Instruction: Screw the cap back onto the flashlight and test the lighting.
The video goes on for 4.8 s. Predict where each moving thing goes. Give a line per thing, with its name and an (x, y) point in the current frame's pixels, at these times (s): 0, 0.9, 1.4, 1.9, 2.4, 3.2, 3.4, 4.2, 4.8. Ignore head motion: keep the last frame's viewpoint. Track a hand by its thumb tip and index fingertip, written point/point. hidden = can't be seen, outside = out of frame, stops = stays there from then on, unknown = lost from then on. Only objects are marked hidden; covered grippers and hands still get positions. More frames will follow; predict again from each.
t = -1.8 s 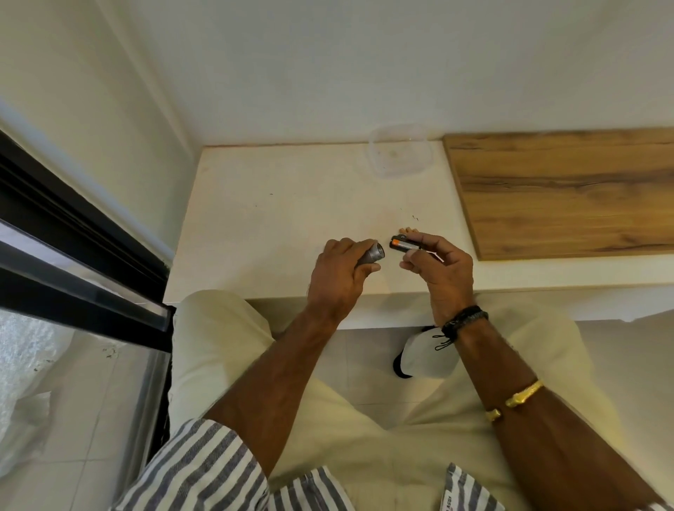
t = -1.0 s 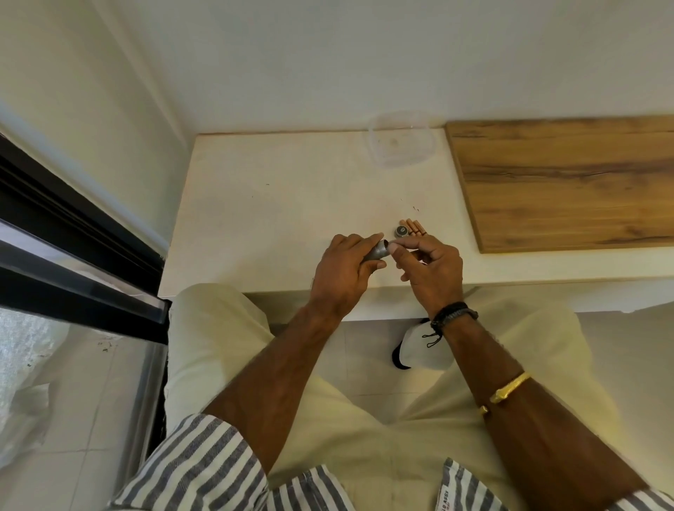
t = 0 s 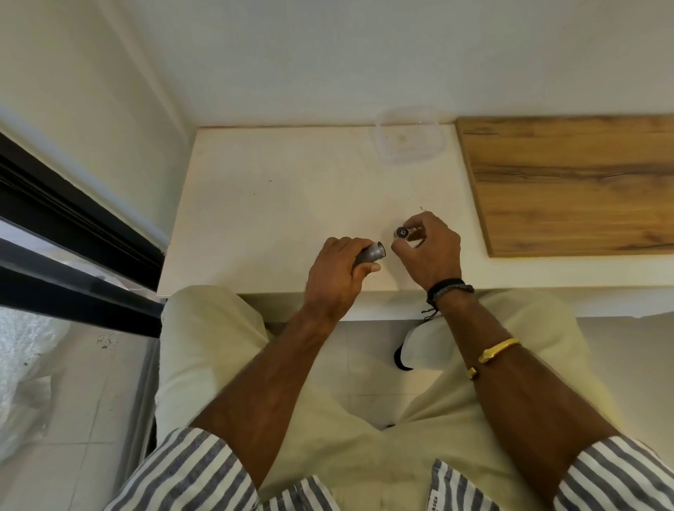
silver flashlight end cap: (401, 233) (387, 255) (386, 254) (385, 254) (387, 254) stops
right hand: (396, 239)/(405, 229) (387, 265)/(385, 243) (385, 262)/(387, 246) (383, 253)/(388, 236) (383, 255)/(387, 245) (389, 248)/(396, 267) (387, 250)/(390, 250) (389, 260)/(387, 249) (389, 258)/(388, 252)

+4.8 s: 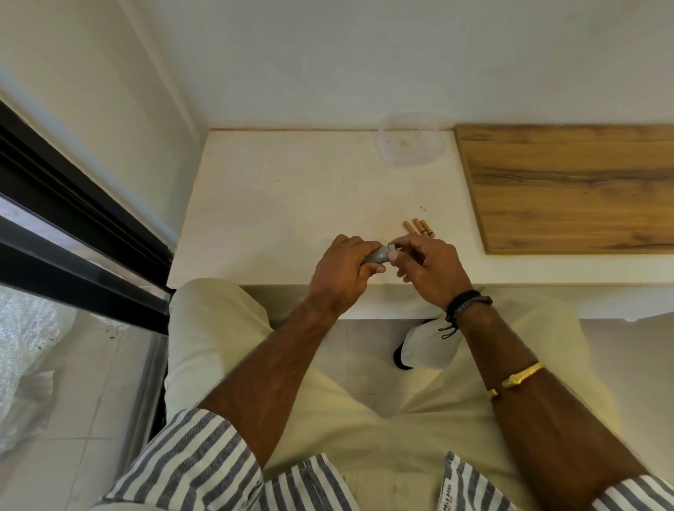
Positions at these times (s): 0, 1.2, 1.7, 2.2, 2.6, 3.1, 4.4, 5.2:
silver flashlight body: (376, 255) (380, 256) (378, 254) (376, 247) (414, 261) (418, 251) (413, 229) (441, 210)
silver flashlight end cap: (392, 250) (395, 251) (395, 251) (397, 238) (441, 246) (451, 243) (432, 216) (476, 214)
left hand: (381, 261)/(379, 246) (385, 261)/(384, 249) (380, 260)/(380, 249) (385, 254)/(378, 234) (324, 211)/(352, 224) (299, 211)/(349, 222) (290, 214)/(338, 222) (289, 214)/(334, 221)
right hand: (392, 251)/(391, 245) (392, 244)/(396, 245) (392, 260)/(390, 245) (389, 245)/(391, 236) (441, 236)/(424, 235) (450, 240)/(441, 236) (408, 221)/(414, 210) (448, 209)/(456, 197)

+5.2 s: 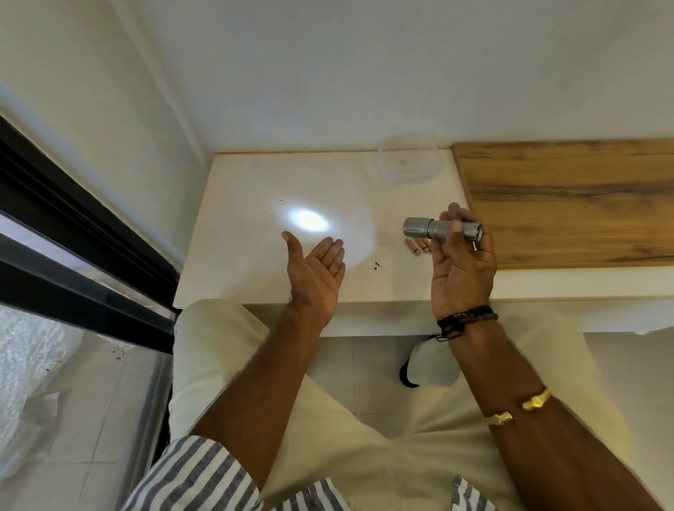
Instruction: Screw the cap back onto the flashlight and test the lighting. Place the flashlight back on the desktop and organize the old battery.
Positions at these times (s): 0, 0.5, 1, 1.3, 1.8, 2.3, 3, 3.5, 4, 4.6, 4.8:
silver flashlight body: (440, 229) (445, 256) (441, 268) (434, 264) (388, 252) (357, 221) (326, 151) (323, 140) stops
silver flashlight end cap: (475, 232) (478, 247) (476, 261) (462, 251) (400, 236) (365, 206) (326, 137) (322, 124) stops
left hand: (292, 235)/(337, 240) (301, 232)/(349, 246) (307, 236)/(351, 248) (358, 245)/(358, 248) (385, 271)/(378, 253) (356, 239)/(349, 225) (325, 162)/(328, 158) (319, 151)/(323, 141) (318, 146)/(308, 137) (382, 188)/(382, 184) (407, 234)/(406, 221)
right hand: (447, 227)/(455, 215) (479, 238)/(459, 236) (472, 256)/(460, 253) (457, 243)/(446, 244) (383, 237)/(382, 227) (355, 226)/(359, 211) (322, 156)/(324, 141) (322, 146)/(325, 127) (327, 145)/(332, 128) (417, 174)/(416, 168) (425, 221)/(426, 216)

